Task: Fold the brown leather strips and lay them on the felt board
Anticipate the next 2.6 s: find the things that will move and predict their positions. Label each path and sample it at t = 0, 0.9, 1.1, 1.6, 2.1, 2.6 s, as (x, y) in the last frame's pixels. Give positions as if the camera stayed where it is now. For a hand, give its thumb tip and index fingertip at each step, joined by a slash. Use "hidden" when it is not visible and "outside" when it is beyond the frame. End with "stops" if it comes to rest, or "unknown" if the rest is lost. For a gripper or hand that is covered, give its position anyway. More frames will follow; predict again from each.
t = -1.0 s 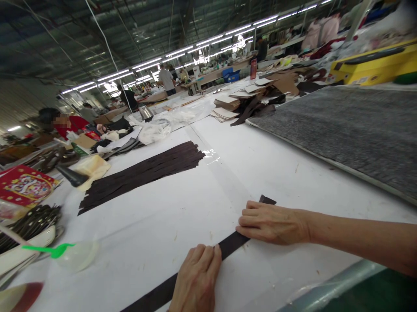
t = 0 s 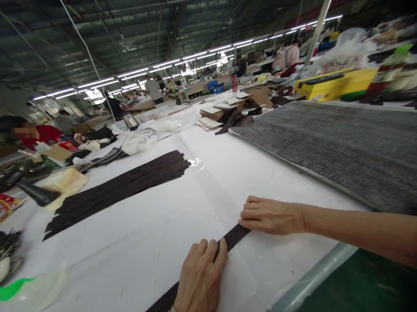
brown leather strip: (194, 268) (204, 258) (207, 256) (210, 254) (208, 262) (191, 281)
left hand: (207, 262)/(225, 239) (219, 250)/(235, 232) (224, 247)/(238, 241) (234, 238)/(246, 219) (241, 240)/(248, 220) (219, 264)/(230, 237)
right hand: (249, 224)/(247, 227) (258, 218)/(251, 219) (261, 217)/(252, 217) (267, 212)/(259, 214) (267, 214)/(250, 212) (255, 235)/(234, 228)

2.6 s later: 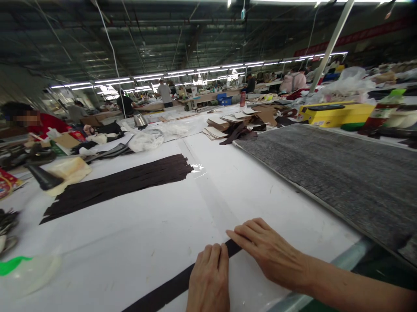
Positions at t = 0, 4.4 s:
left hand: (211, 269)/(224, 244) (224, 205)/(228, 201)
right hand: (249, 244)/(230, 235) outside

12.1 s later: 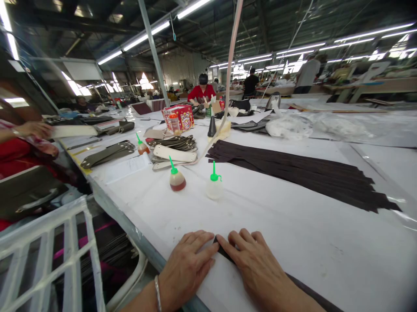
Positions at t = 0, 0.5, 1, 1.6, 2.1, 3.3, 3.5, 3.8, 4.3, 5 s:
brown leather strip: (303, 289) (325, 302) outside outside outside outside outside outside outside outside
left hand: (210, 258)/(222, 246) (212, 257)/(226, 252) (219, 253)/(237, 250) (219, 254)/(241, 252) (236, 258)/(258, 258) (272, 292)/(311, 294) (292, 297)/(325, 300) outside outside outside
right hand: (236, 254)/(217, 238) (244, 253)/(229, 241) (252, 264)/(244, 262) (273, 276)/(266, 279) (307, 299)/(297, 298) outside outside outside outside unknown

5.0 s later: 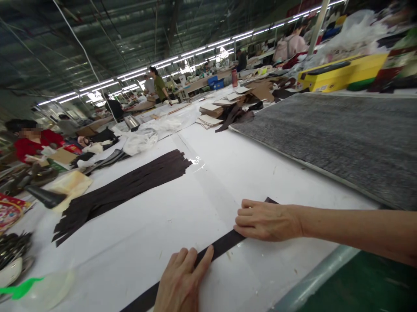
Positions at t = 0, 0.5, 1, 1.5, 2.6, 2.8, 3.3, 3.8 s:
brown leather strip: (205, 256) (208, 254) (210, 255) (213, 252) (221, 248) (229, 244) (233, 241) (234, 239)
left hand: (187, 271)/(211, 247) (214, 250)/(232, 235) (230, 244)/(244, 228) (232, 246)/(247, 224) (236, 240)/(255, 219) (239, 236)/(256, 218) (249, 229)/(264, 214) (260, 230)/(270, 212)
right hand: (243, 230)/(249, 234) (251, 227)/(255, 230) (259, 221)/(264, 224) (258, 220)/(254, 221) (280, 212)/(271, 213) (284, 209)/(274, 210) (289, 208)/(275, 207) (301, 205)/(273, 199)

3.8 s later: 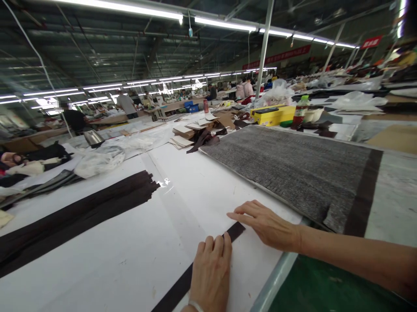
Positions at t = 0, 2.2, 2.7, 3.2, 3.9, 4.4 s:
brown leather strip: (194, 270) outside (125, 247) (86, 224) (83, 221) hidden
right hand: (249, 223)/(229, 220) (208, 256)/(200, 250) unknown

